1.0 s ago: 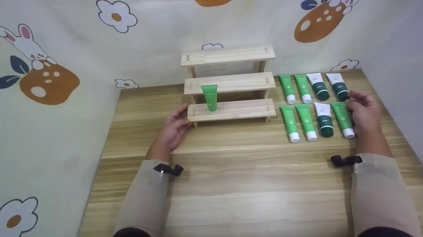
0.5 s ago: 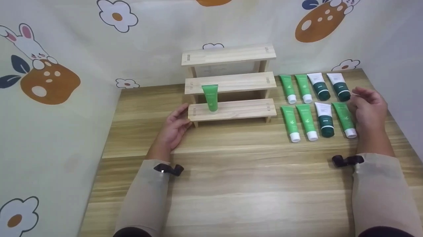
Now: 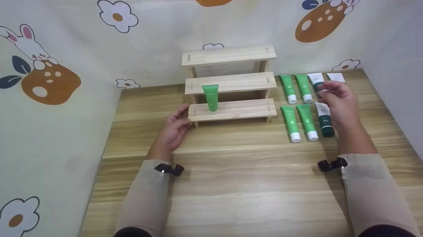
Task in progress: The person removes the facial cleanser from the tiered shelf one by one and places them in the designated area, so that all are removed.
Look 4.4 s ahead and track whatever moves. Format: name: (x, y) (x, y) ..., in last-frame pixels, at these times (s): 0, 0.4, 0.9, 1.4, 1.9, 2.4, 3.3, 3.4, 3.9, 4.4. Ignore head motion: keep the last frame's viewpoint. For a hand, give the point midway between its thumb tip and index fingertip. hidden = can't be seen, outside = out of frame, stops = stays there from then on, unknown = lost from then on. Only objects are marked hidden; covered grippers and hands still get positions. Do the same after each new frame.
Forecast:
light green facial cleanser tube with white cap: (211, 98) (211, 98) (211, 98) (211, 98) (211, 98) (212, 99) (239, 97) (243, 96) (270, 93) (302, 92)
right hand: (318, 90) (284, 95) (249, 100) (229, 96) (218, 93) (214, 93) (241, 89) (246, 88) (275, 79) (308, 73)

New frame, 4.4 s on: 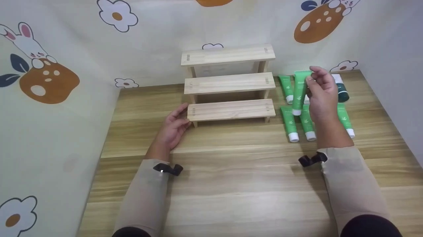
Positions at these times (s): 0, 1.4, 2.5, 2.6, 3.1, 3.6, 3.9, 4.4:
light green facial cleanser tube with white cap: (300, 92) (365, 104) (360, 118) stops
right hand: (306, 73) (374, 86) (364, 99) (363, 99) (365, 98) (365, 89) (344, 85) (314, 82)

